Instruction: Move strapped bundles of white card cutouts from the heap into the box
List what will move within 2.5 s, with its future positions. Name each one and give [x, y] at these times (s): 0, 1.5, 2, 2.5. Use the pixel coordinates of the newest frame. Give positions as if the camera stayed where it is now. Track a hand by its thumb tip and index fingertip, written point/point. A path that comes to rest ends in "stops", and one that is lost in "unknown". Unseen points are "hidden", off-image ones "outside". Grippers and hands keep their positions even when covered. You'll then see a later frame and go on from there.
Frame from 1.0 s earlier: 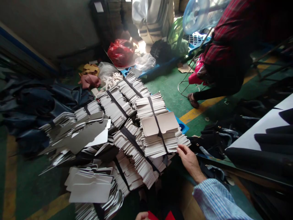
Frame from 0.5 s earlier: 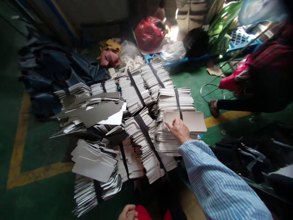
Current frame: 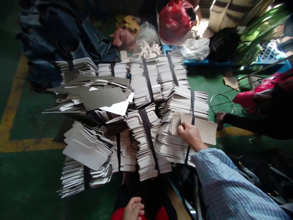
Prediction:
strapped white card bundle with flat cards on top: [184, 125] [189, 128] [187, 132] [189, 132]
left hand: [141, 200]/[140, 199] [185, 162]/[189, 163] [184, 164]/[183, 167] [192, 161]/[188, 155]
right hand: [179, 127]/[183, 130] [195, 101]/[196, 101] [194, 96]/[195, 100] [196, 99]/[197, 101]

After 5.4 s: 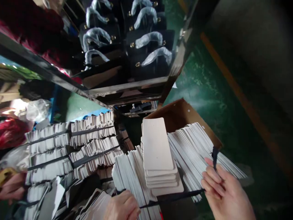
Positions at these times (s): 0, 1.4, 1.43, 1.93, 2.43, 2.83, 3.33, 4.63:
strapped white card bundle with flat cards on top: [167, 168] [182, 140] [182, 140] [185, 125] [174, 132] stops
left hand: [136, 206]/[133, 217] [169, 116]/[166, 118] [169, 115]/[166, 117] [186, 106]/[183, 110] [162, 141]/[164, 139] [150, 168]/[153, 162] [154, 194]/[156, 189] [115, 156]/[104, 152]
right hand: [211, 162]/[208, 163] [217, 126]/[217, 134] [217, 125]/[216, 133] [212, 101]/[204, 106] [191, 143]/[187, 146] [184, 152]/[182, 154] unknown

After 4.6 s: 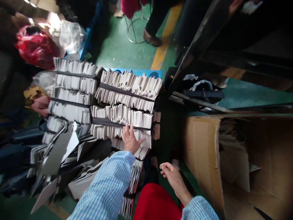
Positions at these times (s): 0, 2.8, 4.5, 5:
strapped white card bundle with flat cards on top: [233, 153] [233, 139] hidden hidden
right hand: [162, 167]/[159, 168] [209, 128]/[213, 127] unknown

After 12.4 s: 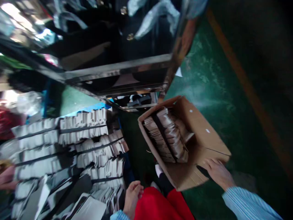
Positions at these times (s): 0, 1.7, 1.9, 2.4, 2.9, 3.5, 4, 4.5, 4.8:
strapped bundle of white card cutouts: [85, 127] [85, 127] [85, 127] [85, 127] [85, 127] [85, 127] [92, 126] [90, 127] [86, 129]
left hand: [142, 183]/[140, 182] [111, 193]/[117, 192] [103, 165]/[105, 165] [113, 131]/[102, 122] [111, 132]/[103, 122] [90, 138]/[89, 134] [75, 136]/[76, 130] [75, 133]/[73, 134] [70, 134]/[67, 138]
right hand: [209, 161]/[205, 161] [107, 143]/[110, 137] [105, 141]/[108, 134] [113, 144]/[111, 143] [113, 144]/[110, 145] [99, 130]/[97, 128] [99, 129]/[99, 130] [93, 131]/[96, 132] [84, 133]/[91, 135]

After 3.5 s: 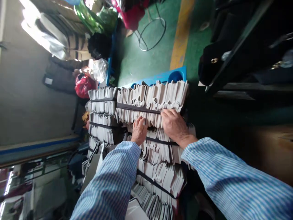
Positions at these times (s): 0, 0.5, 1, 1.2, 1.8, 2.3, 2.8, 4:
strapped bundle of white card cutouts: [151, 107] [151, 107] [148, 108] [145, 111] [149, 178] hidden hidden hidden
left hand: [145, 125]/[144, 119] [127, 114]/[129, 106] [127, 110]/[125, 111] [123, 112]/[118, 115] [110, 160]/[97, 168] unknown
right hand: [164, 120]/[160, 114] [163, 116]/[162, 118] [154, 118]/[159, 122] [143, 122]/[154, 129] outside unknown

